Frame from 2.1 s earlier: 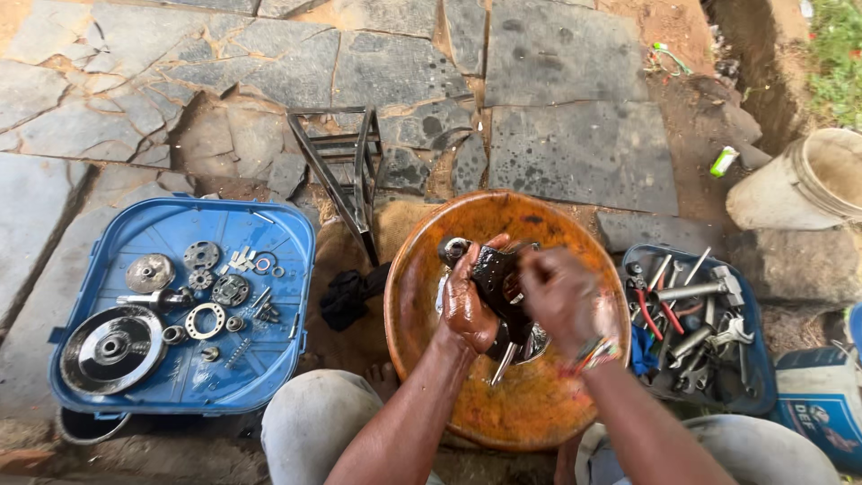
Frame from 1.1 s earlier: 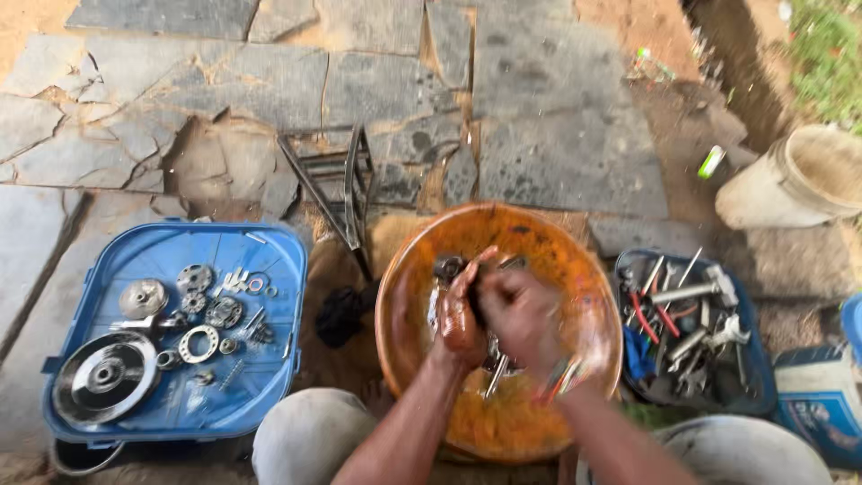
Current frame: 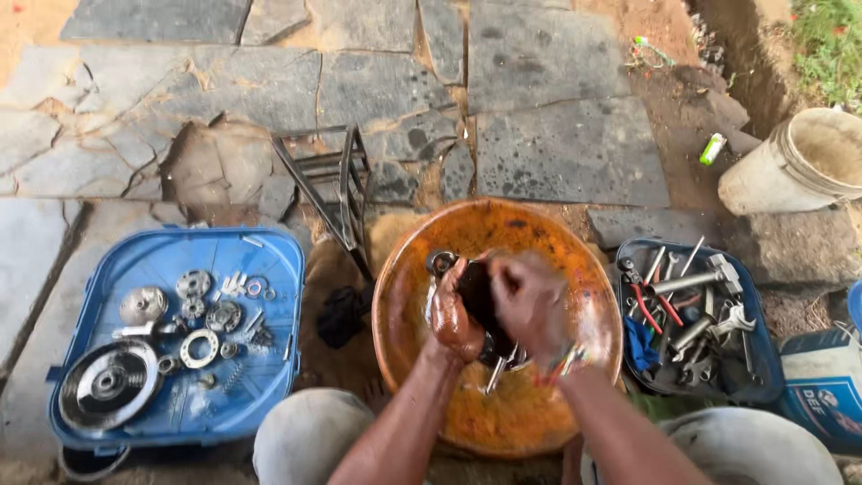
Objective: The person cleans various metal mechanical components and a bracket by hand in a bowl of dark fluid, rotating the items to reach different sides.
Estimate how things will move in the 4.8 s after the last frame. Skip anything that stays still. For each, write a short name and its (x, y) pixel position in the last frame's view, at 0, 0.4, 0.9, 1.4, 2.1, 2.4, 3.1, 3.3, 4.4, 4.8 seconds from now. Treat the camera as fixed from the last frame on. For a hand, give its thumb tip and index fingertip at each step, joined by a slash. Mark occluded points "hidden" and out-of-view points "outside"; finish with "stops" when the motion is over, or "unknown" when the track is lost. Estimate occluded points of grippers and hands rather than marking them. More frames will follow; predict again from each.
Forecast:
black metal bracket plate: (477, 291) (488, 290) (482, 291) (477, 280) (478, 270) (478, 281) (475, 277) (478, 268) (491, 271) (488, 272)
left hand: (462, 256)/(492, 251) (481, 253)/(503, 265) (470, 253)/(501, 253) (455, 240)/(498, 253) (444, 239)/(489, 248) (439, 241)/(483, 248) (432, 242)/(477, 249) (438, 238)/(485, 243) (425, 237)/(501, 236) (422, 242)/(452, 231)
right hand: (496, 269)/(495, 274) (490, 301)/(488, 298) (490, 297)/(494, 303) (499, 295)/(501, 287) (473, 298)/(474, 300) (519, 277)/(518, 272) (524, 285)/(526, 275) (483, 320)/(481, 309) (539, 240)/(542, 232) (524, 252)/(526, 243)

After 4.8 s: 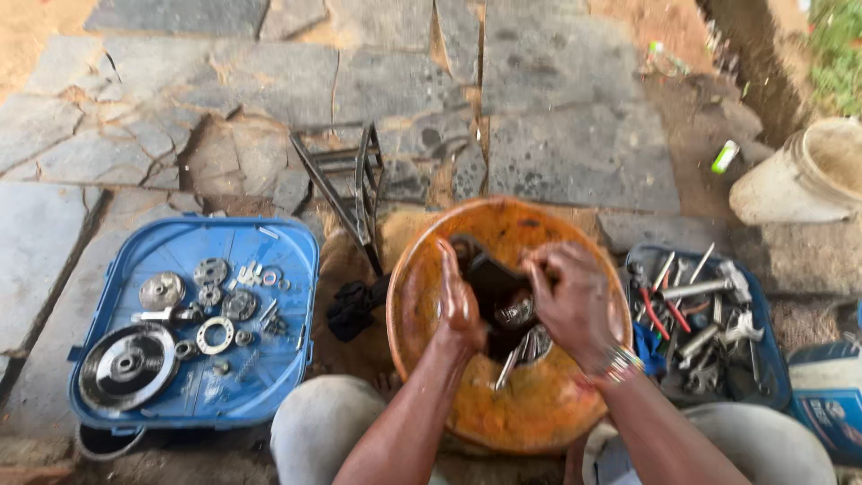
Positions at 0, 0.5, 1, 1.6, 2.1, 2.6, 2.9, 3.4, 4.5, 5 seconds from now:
black metal bracket plate: (494, 283) (498, 297) (518, 328) (512, 293) (506, 272) (492, 265) stops
left hand: (431, 250)/(461, 241) (467, 249)/(489, 277) (499, 270)/(514, 283) (507, 236)/(481, 219) (500, 277)/(496, 262) (477, 278)/(471, 254) (485, 271)/(474, 260) (470, 273)/(467, 255) (470, 273)/(458, 262) (487, 273)/(479, 257)
right hand: (530, 264)/(532, 255) (514, 319)/(522, 299) (541, 284)/(527, 263) (540, 289)/(541, 276) (549, 251)/(548, 248) (537, 257)/(524, 251) (546, 236)/(527, 237) (538, 263)/(524, 252) (547, 248)/(530, 241) (538, 232)/(522, 239)

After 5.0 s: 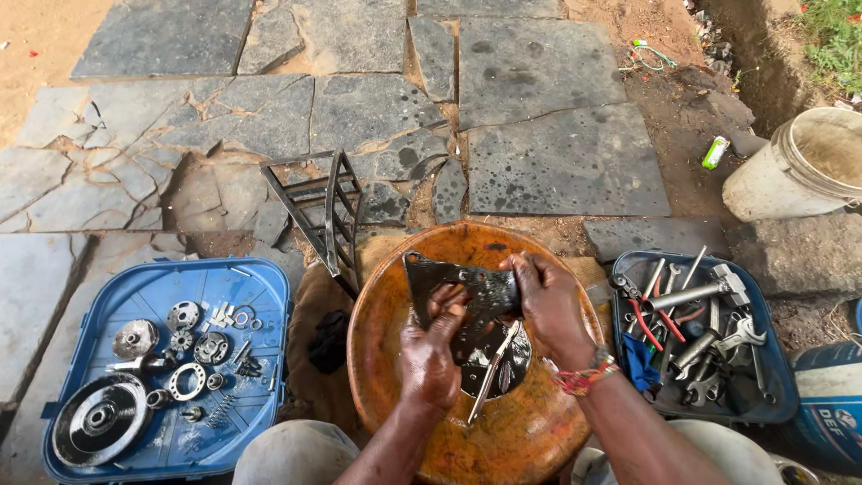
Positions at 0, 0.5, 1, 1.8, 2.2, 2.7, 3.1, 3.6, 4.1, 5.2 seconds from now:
black metal bracket plate: (470, 294) (465, 302) (472, 300) (465, 295) (468, 298) (481, 302) (465, 297) (463, 295) (465, 296) (481, 310)
left hand: (458, 307)/(453, 288) (441, 315)/(439, 295) (455, 314)/(453, 292) (438, 309)/(440, 285) (450, 319)/(444, 299) (469, 317)/(465, 300) (443, 310)/(441, 294) (440, 307)/(433, 293) (441, 309)/(435, 294) (466, 333)/(451, 322)
right hand: (514, 257)/(500, 264) (525, 307)/(515, 285) (521, 262)/(509, 263) (546, 269)/(509, 264) (523, 288)/(506, 281) (521, 272)/(512, 283) (522, 280)/(503, 277) (534, 273)/(541, 275) (517, 297)/(526, 275) (521, 278)/(513, 272)

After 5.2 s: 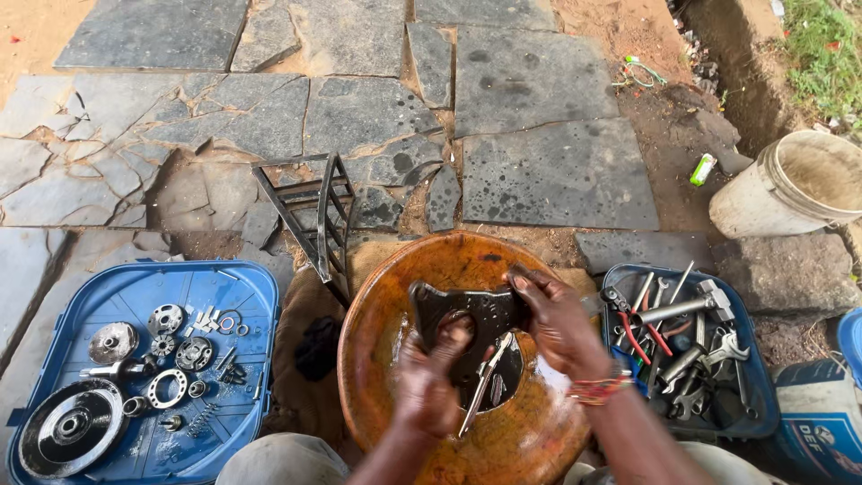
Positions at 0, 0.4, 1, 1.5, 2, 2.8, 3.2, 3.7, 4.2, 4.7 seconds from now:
thin metal scraper blade: (525, 273) (524, 271) (530, 272) (528, 273) (527, 274) (531, 276) (523, 291) (517, 280) stops
left hand: (461, 335)/(445, 324) (455, 325)/(453, 297) (457, 323)/(451, 299) (435, 318)/(447, 313) (458, 327)/(447, 308) (449, 316)/(453, 296) (445, 316)/(446, 298) (451, 313)/(448, 305) (441, 311)/(440, 287) (440, 319)/(441, 296)
right hand: (517, 281)/(509, 275) (518, 279)/(508, 266) (518, 275)/(507, 274) (519, 303)/(505, 286) (515, 288)/(512, 292) (526, 279)/(514, 275) (516, 307)/(509, 291) (512, 286)/(507, 278) (530, 272)/(512, 270) (517, 287)/(509, 273)

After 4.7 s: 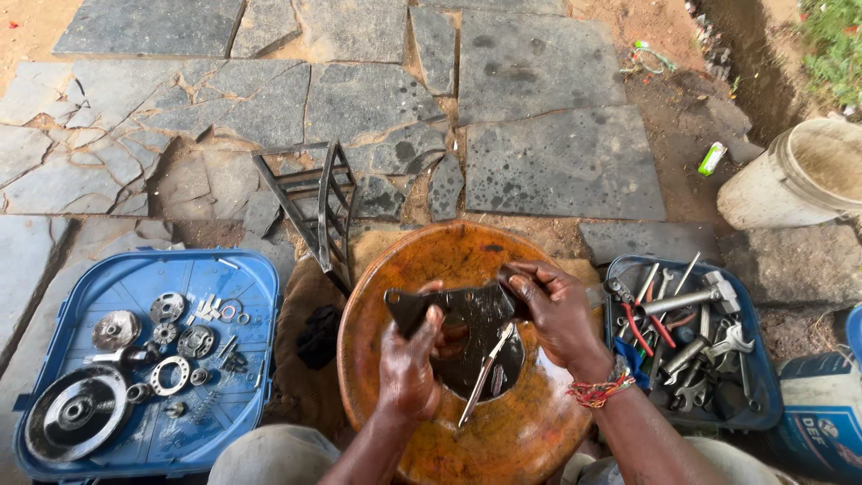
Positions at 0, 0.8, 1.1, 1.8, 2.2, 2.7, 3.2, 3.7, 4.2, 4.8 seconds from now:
black metal bracket plate: (466, 310) (433, 322) (429, 313) (443, 310) (446, 304) (454, 298) (471, 301) (489, 285) (489, 297) (502, 302)
small brown oily rag: hidden (505, 297) (506, 299) (492, 314) (502, 323) (528, 305) (472, 257) (489, 252) (503, 248) (515, 276)
left hand: (437, 313)/(438, 289) (391, 287)/(412, 293) (386, 280)/(408, 279) (405, 279)/(425, 288) (412, 283)/(431, 293) (420, 279)/(436, 289) (448, 279)/(470, 289) (456, 275)/(473, 296) (460, 279)/(459, 297) (469, 278)/(449, 300)
right hand: (515, 279)/(508, 266) (493, 340)/(491, 333) (508, 320)/(513, 284) (490, 323)/(488, 309) (519, 338)/(512, 318) (538, 287)/(529, 282) (467, 238)/(464, 246) (445, 282)/(435, 273) (495, 241)/(500, 238) (514, 289)/(499, 273)

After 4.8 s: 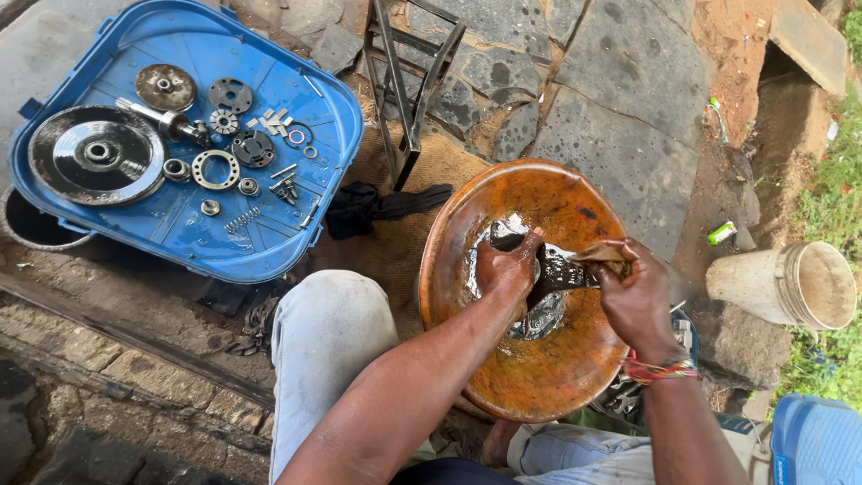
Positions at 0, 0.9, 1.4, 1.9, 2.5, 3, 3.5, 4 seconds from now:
black metal bracket plate: (555, 271) (562, 263) (562, 264) (557, 264) (514, 278) (525, 265) (528, 302) (520, 295)
small brown oily rag: (603, 255) (636, 264) (634, 269) (620, 246) (533, 267) (550, 260) (551, 249) (564, 254)
left hand: (541, 236)/(497, 245) (549, 227)/(526, 225) (550, 238)/(513, 227) (551, 234)/(502, 238) (513, 226)/(522, 228) (517, 226)/(531, 240) (529, 257)/(535, 270) (539, 258)/(545, 280)
right hand: (594, 265)/(588, 245) (634, 264)/(633, 244) (607, 268)/(624, 256) (610, 241)/(601, 241) (516, 296)/(525, 272) (548, 257)/(543, 256) (540, 249)/(544, 252) (557, 258)/(560, 242)

